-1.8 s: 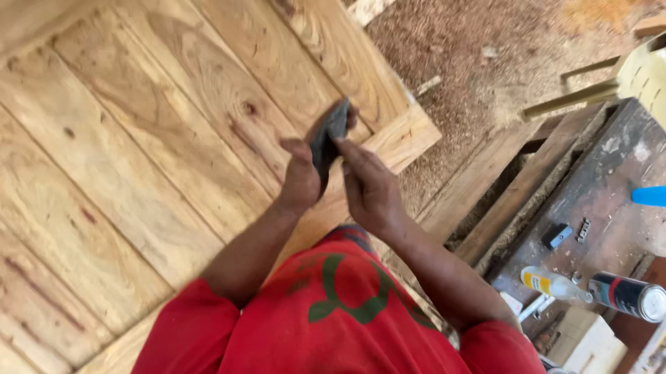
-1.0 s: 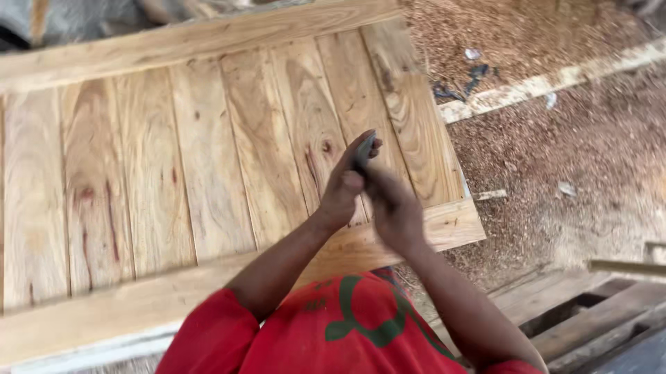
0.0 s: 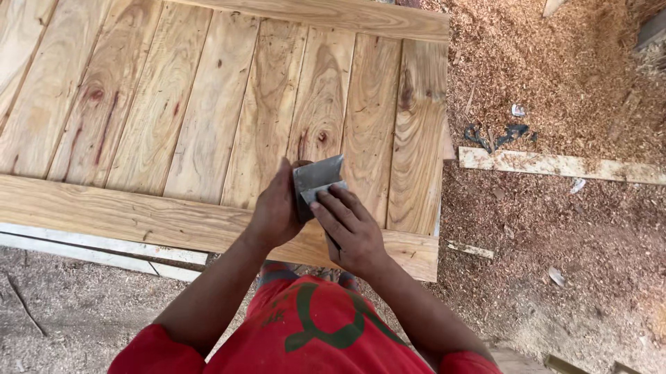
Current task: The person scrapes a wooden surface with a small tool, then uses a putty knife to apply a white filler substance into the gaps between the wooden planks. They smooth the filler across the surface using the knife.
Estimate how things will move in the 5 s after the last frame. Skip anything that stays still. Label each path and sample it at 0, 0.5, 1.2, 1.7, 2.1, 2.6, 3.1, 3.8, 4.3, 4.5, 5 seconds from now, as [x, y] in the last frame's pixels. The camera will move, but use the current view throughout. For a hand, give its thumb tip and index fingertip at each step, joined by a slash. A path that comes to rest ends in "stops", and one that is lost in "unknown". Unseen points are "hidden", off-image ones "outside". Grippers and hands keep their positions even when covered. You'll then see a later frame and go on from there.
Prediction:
dark metal scraper blade: [315, 175] [299, 156] [292, 148] [270, 137] [300, 160] [299, 172] [309, 186] [284, 155] [273, 151] [275, 153] [287, 152]
dark metal scraper blade: [324, 197] [284, 183] [264, 174] [275, 174] [308, 157] [329, 136] [296, 158] [293, 195] [289, 159] [295, 149] [315, 145]
left hand: [286, 163]/[321, 167] [276, 152]/[314, 137] [272, 137]/[310, 127] [246, 159]/[281, 108] [308, 194]/[300, 134] [306, 182]/[314, 153] [302, 178]/[310, 180] [289, 178]/[292, 141] [280, 179]/[286, 127] [284, 180]/[283, 126] [297, 188]/[287, 126]
right hand: [330, 225]/[318, 205] [296, 212]/[281, 191] [277, 206]/[258, 181] [287, 185]/[280, 158] [312, 177]/[307, 153] [330, 153]/[330, 133] [329, 191]/[321, 187] [296, 201]/[295, 179] [292, 180]/[286, 151] [300, 172]/[297, 143] [307, 159]/[310, 134]

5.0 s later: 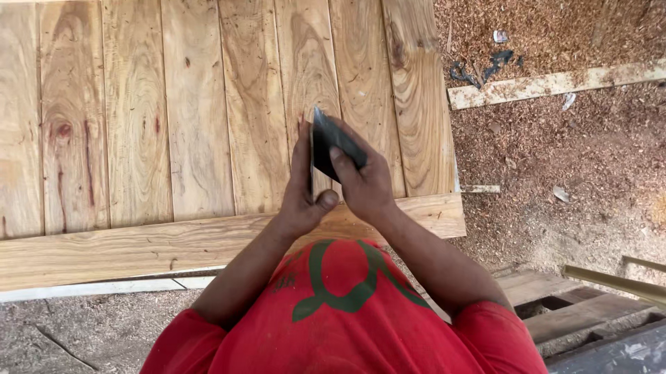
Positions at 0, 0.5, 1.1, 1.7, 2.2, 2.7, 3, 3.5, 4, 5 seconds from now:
dark metal scraper blade: [311, 161] [317, 169] [319, 141] [310, 163] [322, 148] [319, 167] [311, 152] [311, 152] [367, 156] [279, 164]
dark metal scraper blade: [335, 143] [347, 151] [323, 174] [376, 156] [305, 183] [339, 168] [327, 127] [327, 130] [385, 118] [341, 232]
left hand: [335, 198]/[301, 131] [335, 207]/[320, 127] [301, 152]/[322, 118] [305, 156]/[300, 150] [296, 144]/[332, 123] [296, 152]/[320, 119] [314, 150]/[309, 125] [315, 148]/[325, 123] [359, 158]/[360, 129] [276, 141]/[270, 131]
right hand: [331, 161]/[327, 133] [346, 156]/[344, 126] [333, 191]/[322, 164] [368, 171]/[365, 142] [323, 213]/[308, 192] [334, 177]/[325, 152] [330, 179]/[320, 152] [338, 188]/[330, 163] [380, 141]/[374, 122] [338, 221]/[354, 208]

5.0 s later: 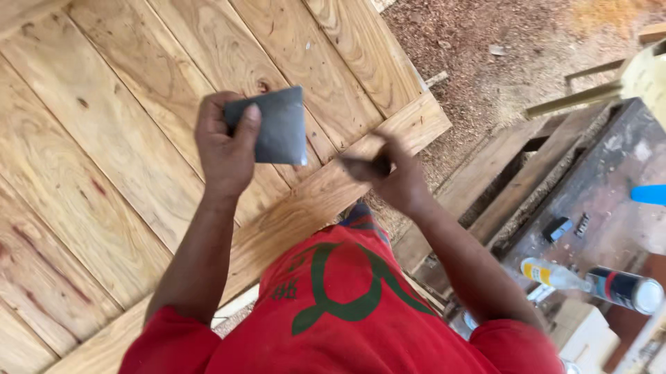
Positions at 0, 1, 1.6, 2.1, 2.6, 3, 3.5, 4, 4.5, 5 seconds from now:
dark metal scraper blade: [271, 127] [345, 126] [345, 146] [344, 158] [347, 166] [341, 183] [280, 101] [329, 181] [406, 217] [474, 356]
dark metal scraper blade: [363, 166] [357, 143] [359, 159] [372, 163] [379, 160] [381, 198] [350, 184] [347, 162] [370, 180] [374, 200]
left hand: [255, 103]/[242, 96] [334, 146]/[339, 117] [348, 202]/[363, 110] [352, 206]/[364, 116] [358, 167]/[347, 132] [342, 158]/[348, 155] [268, 92]/[268, 81] [319, 167]/[325, 172] [408, 211]/[403, 202] [471, 354]/[471, 347]
right hand: [356, 157]/[363, 136] [364, 171]/[365, 143] [360, 174]/[365, 146] [370, 172]/[379, 146] [390, 174]/[398, 162] [389, 181]/[415, 170] [357, 178]/[367, 174] [360, 169]/[349, 165] [520, 328]/[528, 321] outside

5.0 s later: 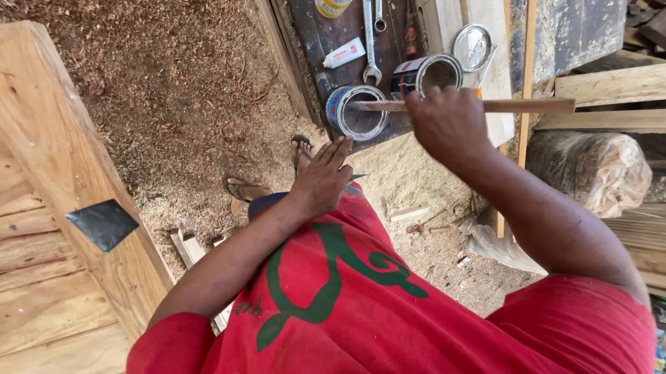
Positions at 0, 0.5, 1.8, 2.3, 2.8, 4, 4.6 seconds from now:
dark metal scraper blade: [352, 178] [358, 169] [358, 110] [355, 112] [319, 171] [198, 194] [168, 253]
long wooden stirring stick: [463, 106] [455, 95] [457, 140] [465, 153] [433, 121] hidden [478, 5]
small white tube with red label: [344, 53] [344, 53] [344, 53] [344, 53] [344, 53] hidden [207, 36]
left hand: [345, 182]/[342, 174] [350, 175]/[347, 168] [341, 88]/[353, 90] [335, 92]/[352, 94] [298, 152]/[318, 153] [172, 212]/[180, 204] [142, 268]/[143, 254]
right hand: [418, 110]/[429, 109] [408, 117]/[424, 111] [455, 149]/[446, 136] [480, 171]/[472, 153] [452, 133]/[431, 118] [162, 75]/[152, 55] [174, 78]/[176, 70]

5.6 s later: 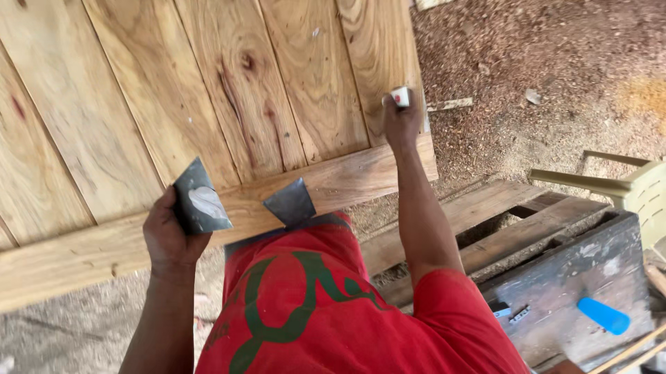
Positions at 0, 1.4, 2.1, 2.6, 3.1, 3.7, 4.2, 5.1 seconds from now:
dark metal scraper blade: [201, 199] [245, 201] [284, 187] [267, 177] [309, 136] [175, 180] [213, 154] [234, 149]
dark metal scraper blade: [290, 204] [290, 204] [290, 204] [290, 204] [290, 204] [308, 211] [396, 162] [379, 129]
small white tube with red label: [399, 98] [407, 99] [439, 152] [471, 227] hidden hidden hidden hidden
left hand: [171, 189]/[188, 177] [216, 191]/[233, 180] [264, 164]/[280, 163] [258, 157]/[273, 155] [293, 113]/[311, 119] [139, 164]/[161, 156] [177, 136]/[193, 132] [197, 137]/[215, 129]
right hand: [390, 95]/[392, 94] [397, 97]/[402, 94] [442, 150]/[446, 148] [484, 227]/[484, 228] [519, 282]/[529, 287] [319, 214]/[345, 200] [403, 173]/[410, 162] [381, 137]/[391, 133]

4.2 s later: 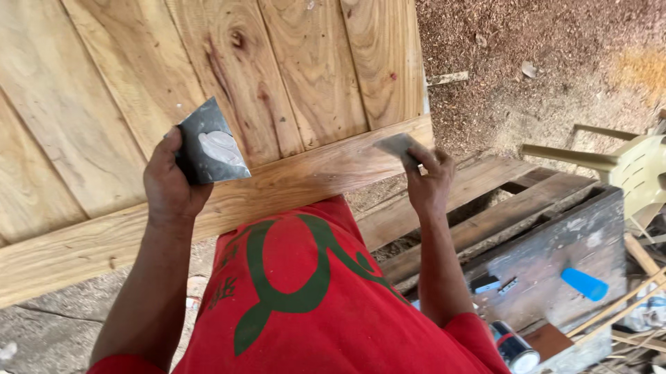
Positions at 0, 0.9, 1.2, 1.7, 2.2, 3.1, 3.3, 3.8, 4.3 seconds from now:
dark metal scraper blade: [211, 144] [235, 140] [224, 151] [247, 134] [249, 138] [252, 143] [248, 146] [250, 141] [282, 125]
dark metal scraper blade: [402, 149] [387, 121] [459, 120] [465, 141] [419, 108] [412, 95] [411, 82] [404, 73] [362, 120]
left hand: [172, 126]/[189, 121] [195, 128]/[214, 119] [190, 140]/[207, 127] [215, 118]/[235, 106] [214, 123]/[232, 115] [218, 133]/[235, 127] [210, 133]/[227, 127] [215, 134]/[231, 125] [256, 117]/[266, 104]
right hand: [407, 158]/[415, 147] [390, 126]/[401, 122] [461, 122]/[461, 111] [467, 145]/[454, 133] [414, 128]/[430, 111] [419, 108]/[409, 96] [418, 91]/[408, 79] [414, 86]/[404, 76] [381, 129]/[367, 117]

